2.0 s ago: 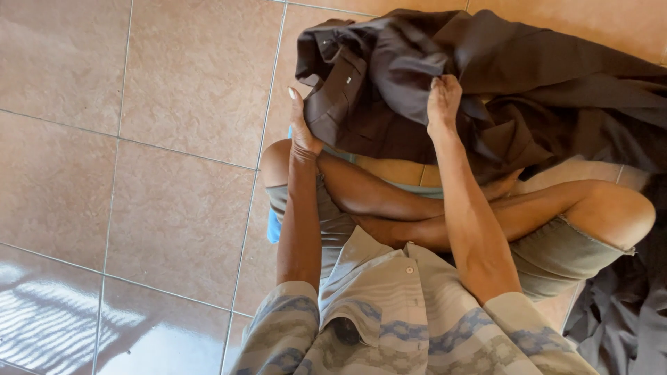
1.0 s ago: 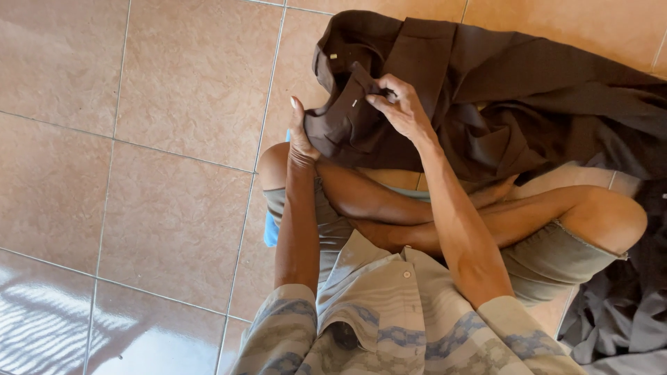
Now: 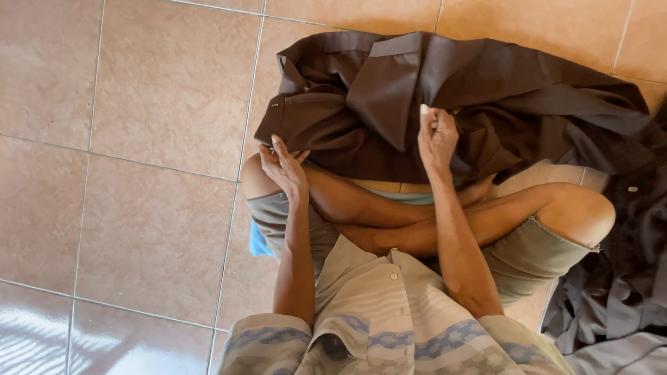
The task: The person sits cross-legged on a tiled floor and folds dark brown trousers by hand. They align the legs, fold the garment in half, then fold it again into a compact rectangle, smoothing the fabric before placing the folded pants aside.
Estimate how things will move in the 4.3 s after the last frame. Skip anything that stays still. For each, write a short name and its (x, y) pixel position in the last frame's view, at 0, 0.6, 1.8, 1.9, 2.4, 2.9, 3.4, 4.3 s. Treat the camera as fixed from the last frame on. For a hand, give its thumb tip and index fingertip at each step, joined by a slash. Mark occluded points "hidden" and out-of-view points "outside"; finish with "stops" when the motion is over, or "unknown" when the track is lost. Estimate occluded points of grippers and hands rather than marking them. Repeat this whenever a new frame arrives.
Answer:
dark brown trousers: (448, 102) (437, 110) (419, 113) (420, 113) (418, 110) (418, 114) (413, 108) (435, 104)
left hand: (273, 137)/(279, 141) (293, 139)/(290, 131) (218, 108)/(223, 111) (216, 110)/(223, 110) (213, 109)/(226, 115) (215, 110)/(221, 106) (215, 112)/(225, 109) (342, 105)/(313, 87)
right hand: (428, 109)/(430, 114) (322, 162)/(315, 149) (462, 110)/(466, 90) (452, 112)/(463, 95) (508, 107)/(498, 103) (455, 137)/(453, 126) (498, 110)/(509, 110) (497, 115)/(495, 116)

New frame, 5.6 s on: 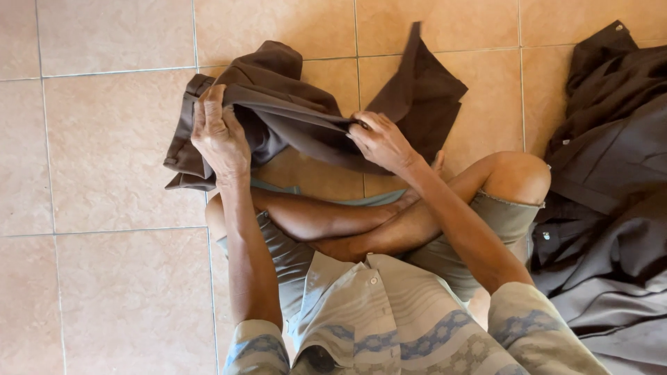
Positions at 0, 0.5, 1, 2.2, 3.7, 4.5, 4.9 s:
dark brown trousers: (302, 117) (302, 129) (284, 105) (294, 108) (270, 114) (277, 117) (281, 112)
left hand: (222, 107)/(224, 87) (217, 141)/(217, 131) (189, 107)/(192, 97) (370, 142)/(312, 103) (272, 141)/(234, 137) (268, 140)/(226, 138) (269, 139)/(228, 139)
right hand: (351, 133)/(355, 133) (365, 177)/(351, 138) (421, 99)/(416, 69) (375, 100)/(366, 70) (402, 104)/(413, 106) (433, 87)/(455, 94) (449, 82)/(490, 67)

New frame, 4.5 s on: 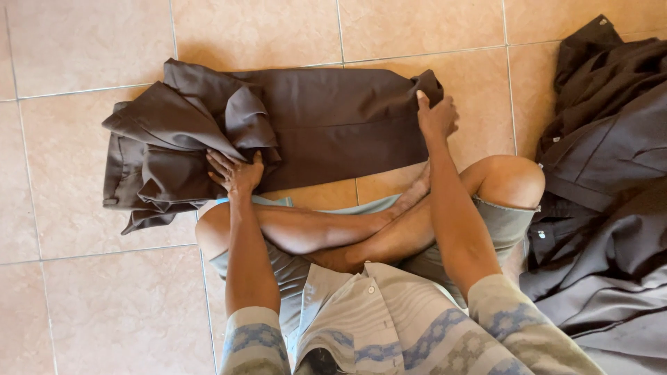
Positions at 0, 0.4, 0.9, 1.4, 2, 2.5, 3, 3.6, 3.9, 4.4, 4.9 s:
left hand: (258, 153)/(215, 154) (259, 153)/(217, 154) (223, 145)/(221, 141) (351, 152)/(348, 146) (338, 163)/(340, 148) (327, 155)/(330, 137) (243, 144)/(248, 145) (232, 182)/(237, 167) (238, 183)/(242, 171) (240, 178)/(243, 169) (242, 179)/(243, 167)
right hand: (423, 92)/(445, 98) (438, 87)/(479, 70) (375, 130)/(391, 100) (391, 106)/(401, 103) (436, 86)/(449, 94) (362, 132)/(351, 109) (432, 75)/(426, 61) (413, 133)/(406, 130) (414, 143)/(412, 143) (418, 109)/(428, 110) (428, 97)/(444, 97)

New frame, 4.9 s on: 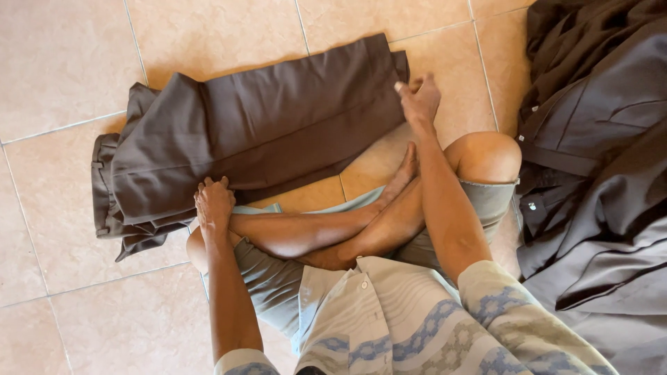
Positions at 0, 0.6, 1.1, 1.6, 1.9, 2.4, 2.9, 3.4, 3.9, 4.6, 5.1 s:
dark brown trousers: (248, 138) (248, 137) (247, 134) (252, 134) (253, 132) (253, 132) (257, 132) (252, 134) (222, 143) (272, 124) (276, 123)
left hand: (228, 192)/(227, 180) (232, 192)/(227, 179) (236, 194)/(232, 174) (238, 193)/(238, 185) (240, 197)/(240, 189) (288, 177)/(291, 173) (291, 190)/(292, 178) (291, 179)/(281, 156) (294, 180)/(279, 155) (299, 180)/(295, 163) (303, 179)/(305, 178)
right hand: (398, 84)/(414, 81) (399, 110)/(411, 99) (400, 108)/(401, 108) (420, 116)/(420, 114) (408, 100)/(423, 100) (403, 105)/(421, 101) (406, 105)/(417, 102) (411, 109)/(417, 103) (348, 97)/(357, 93) (415, 73)/(432, 67) (408, 86)/(410, 82)

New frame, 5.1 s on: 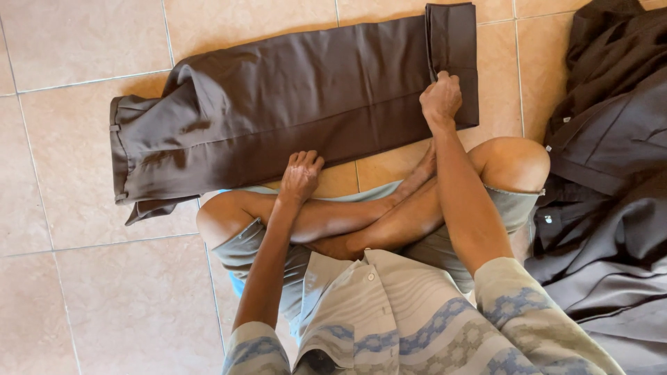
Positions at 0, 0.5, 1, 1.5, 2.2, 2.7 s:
dark brown trousers: (297, 106) (245, 117) (284, 111) (305, 108) (301, 109) (313, 102)
left hand: (318, 166)/(319, 165) (322, 173)/(321, 163) (330, 176)/(319, 172) (296, 158)/(285, 151) (250, 156)/(249, 185) (240, 106)/(237, 117)
right hand: (436, 85)/(439, 80) (348, 94)/(343, 83) (427, 77)/(433, 78) (330, 151)/(346, 114) stops

